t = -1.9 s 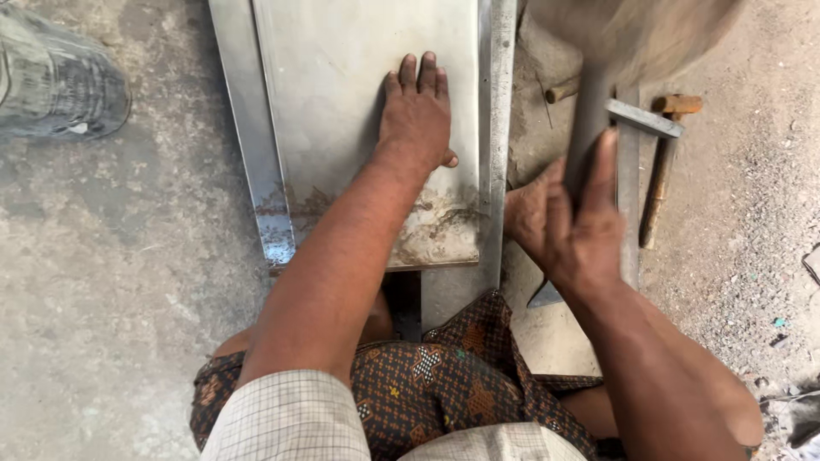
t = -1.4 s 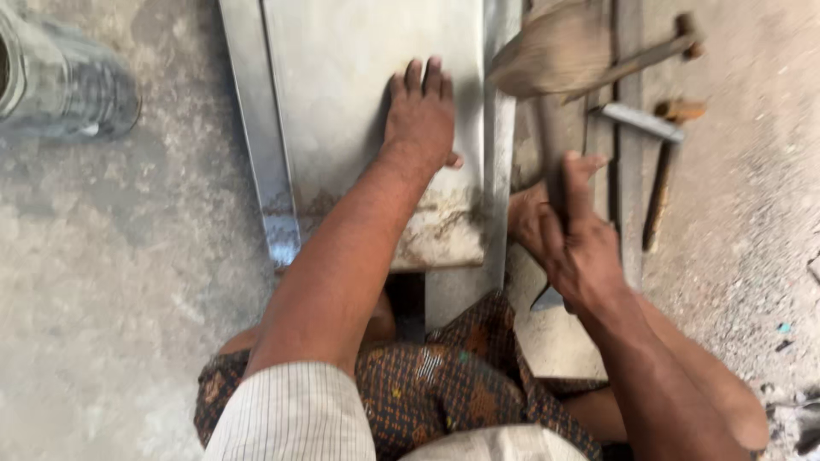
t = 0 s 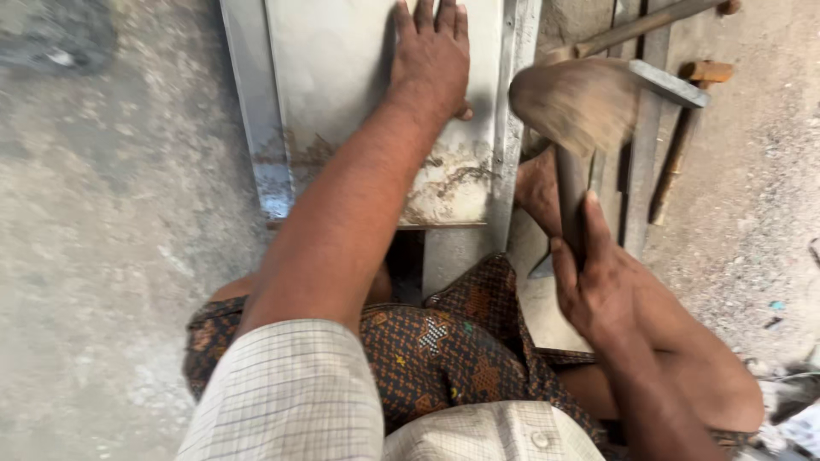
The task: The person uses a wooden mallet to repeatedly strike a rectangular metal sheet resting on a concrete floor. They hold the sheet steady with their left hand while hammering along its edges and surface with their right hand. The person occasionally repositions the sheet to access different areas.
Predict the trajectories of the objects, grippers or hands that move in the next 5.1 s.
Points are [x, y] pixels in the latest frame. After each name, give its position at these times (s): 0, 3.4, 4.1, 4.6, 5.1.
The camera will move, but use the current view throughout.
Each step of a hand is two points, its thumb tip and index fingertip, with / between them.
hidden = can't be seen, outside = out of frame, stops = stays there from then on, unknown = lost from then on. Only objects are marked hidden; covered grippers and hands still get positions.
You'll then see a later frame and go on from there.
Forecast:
wooden mallet: [573, 125] [540, 215] outside outside outside
rectangular metal sheet: [365, 102] [364, 97] [366, 59] stops
left hand: [464, 120]/[458, 11] [454, 107]/outside [452, 85]/outside outside [448, 8]/outside
right hand: [555, 245]/[588, 196] [551, 299]/[572, 258] [606, 148]/[669, 94] [572, 14]/outside outside

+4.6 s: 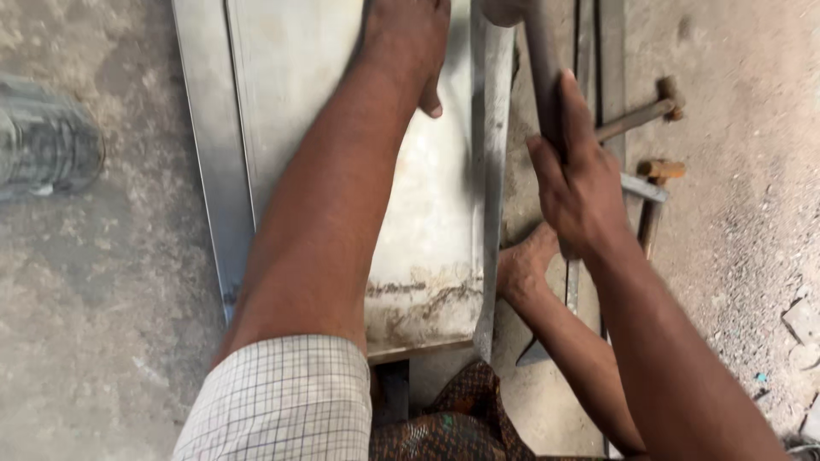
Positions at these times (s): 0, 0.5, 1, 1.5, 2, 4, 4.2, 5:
wooden mallet: [538, 45] [543, 31] [586, 53] [511, 49] [584, 55] [507, 180] [554, 194] [506, 182]
rectangular metal sheet: [340, 166] [343, 162] [342, 164] [340, 162] [336, 160] [333, 148] [337, 153] [348, 104]
left hand: [426, 108]/[429, 6] [424, 116]/[434, 3] [425, 120]/[432, 4] [418, 120]/[428, 5] [421, 119]/outside [417, 109]/outside [422, 109]/outside [237, 123]/[194, 143]
right hand: [537, 143]/[570, 78] [545, 126]/[577, 54] [560, 128]/[618, 65] [532, 176]/[555, 119] [547, 185]/[601, 129] [528, 285]/[554, 234] [533, 281]/[559, 234] [514, 291]/[541, 241]

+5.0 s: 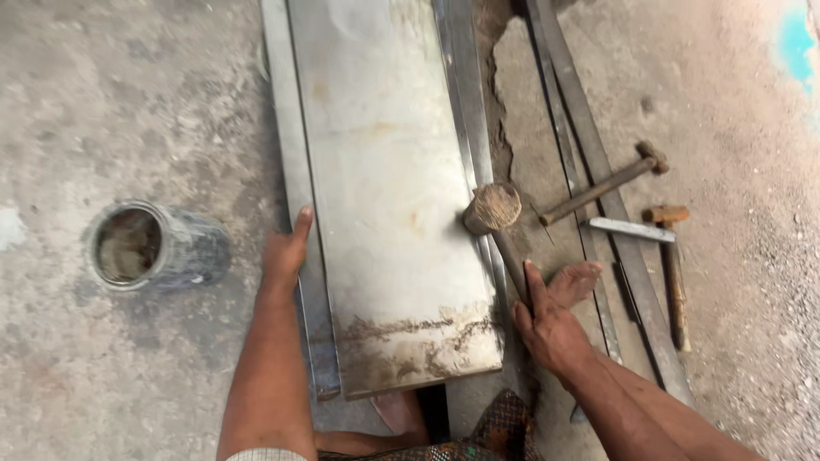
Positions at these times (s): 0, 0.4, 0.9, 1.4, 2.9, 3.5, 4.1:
wooden mallet: [497, 224] [503, 242] [517, 255] [553, 240] [567, 116] [503, 39] [524, 53]
rectangular metal sheet: [384, 192] [374, 192] [415, 210] [415, 205] [405, 206] stops
left hand: [315, 211]/[289, 231] [302, 226]/[279, 249] [337, 225]/[323, 244] [328, 233]/[332, 260] [336, 247]/[320, 268] [345, 246]/[319, 265] [347, 246]/[320, 266]
right hand: [520, 307]/[536, 265] [507, 324]/[532, 287] [497, 329]/[516, 321] [491, 312]/[514, 298] [542, 214]/[566, 198] [495, 82]/[514, 44] [518, 95]/[540, 58]

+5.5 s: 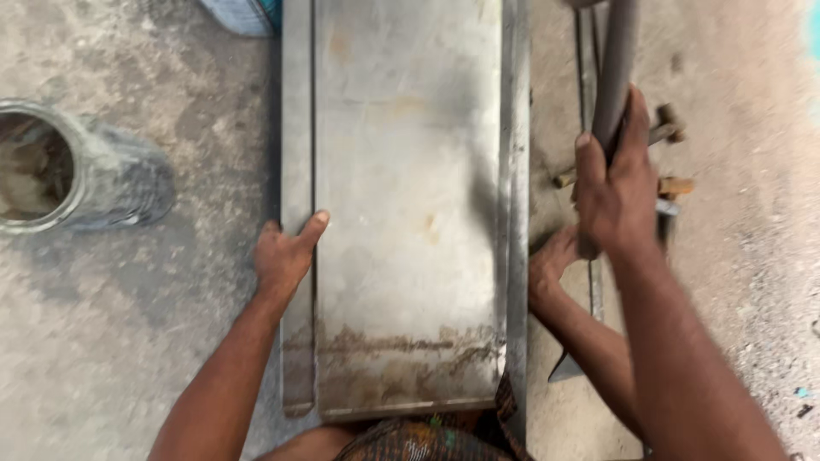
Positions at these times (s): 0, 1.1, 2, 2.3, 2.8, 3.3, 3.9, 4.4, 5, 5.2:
wooden mallet: [620, 58] [580, 72] [596, 100] [584, 119] [608, 117] [570, 177] outside outside outside outside
rectangular metal sheet: [397, 192] [399, 196] [397, 202] [392, 202] [394, 204] [398, 198] [398, 172] [394, 165] [398, 155] [398, 157]
right hand: [581, 152]/[625, 104] [562, 189]/[603, 143] [565, 216]/[595, 173] [560, 234]/[590, 193] [576, 256]/[605, 214] [581, 286]/[604, 251] [557, 74]/[602, 18] outside outside outside

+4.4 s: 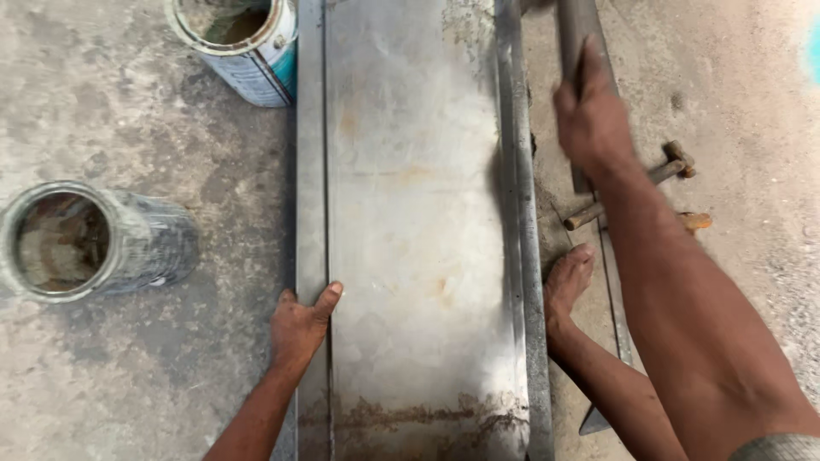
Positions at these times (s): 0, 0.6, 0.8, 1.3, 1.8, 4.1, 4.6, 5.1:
wooden mallet: [575, 28] outside [585, 0] [572, 68] [567, 58] [568, 56] [573, 99] [565, 21]
left hand: [343, 287]/[297, 297] [342, 290]/[301, 302] [341, 295]/[303, 310] [338, 299]/[300, 317] [339, 298]/[300, 313] [338, 297]/[298, 310] [337, 294]/[298, 309] [339, 290]/[299, 304]
right hand: [569, 78]/[604, 30] [570, 29]/[584, 4] [580, 4]/outside outside/[559, 5] outside/[542, 5] outside/[548, 8] outside [551, 34]/[559, 5]

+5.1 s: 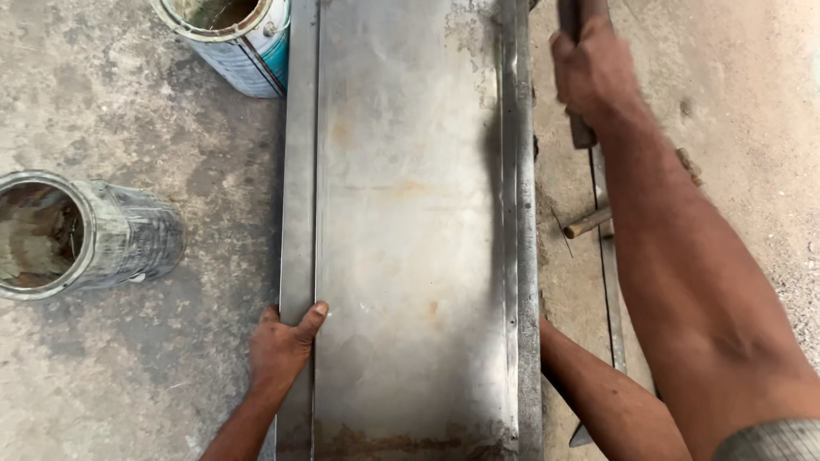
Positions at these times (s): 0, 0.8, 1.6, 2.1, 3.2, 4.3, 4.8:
wooden mallet: [574, 26] [588, 32] [533, 29] [593, 57] [584, 76] [552, 84] [601, 109]
left hand: [326, 307]/[286, 317] [327, 308]/[291, 315] [329, 301]/[293, 308] [328, 297]/[292, 305] [331, 287]/[294, 293] stops
right hand: [558, 40]/[568, 7] [562, 54]/outside [551, 103]/[581, 43] [571, 96]/[621, 38] [564, 153]/[616, 95] [565, 202]/[599, 150] [574, 226]/[622, 172]

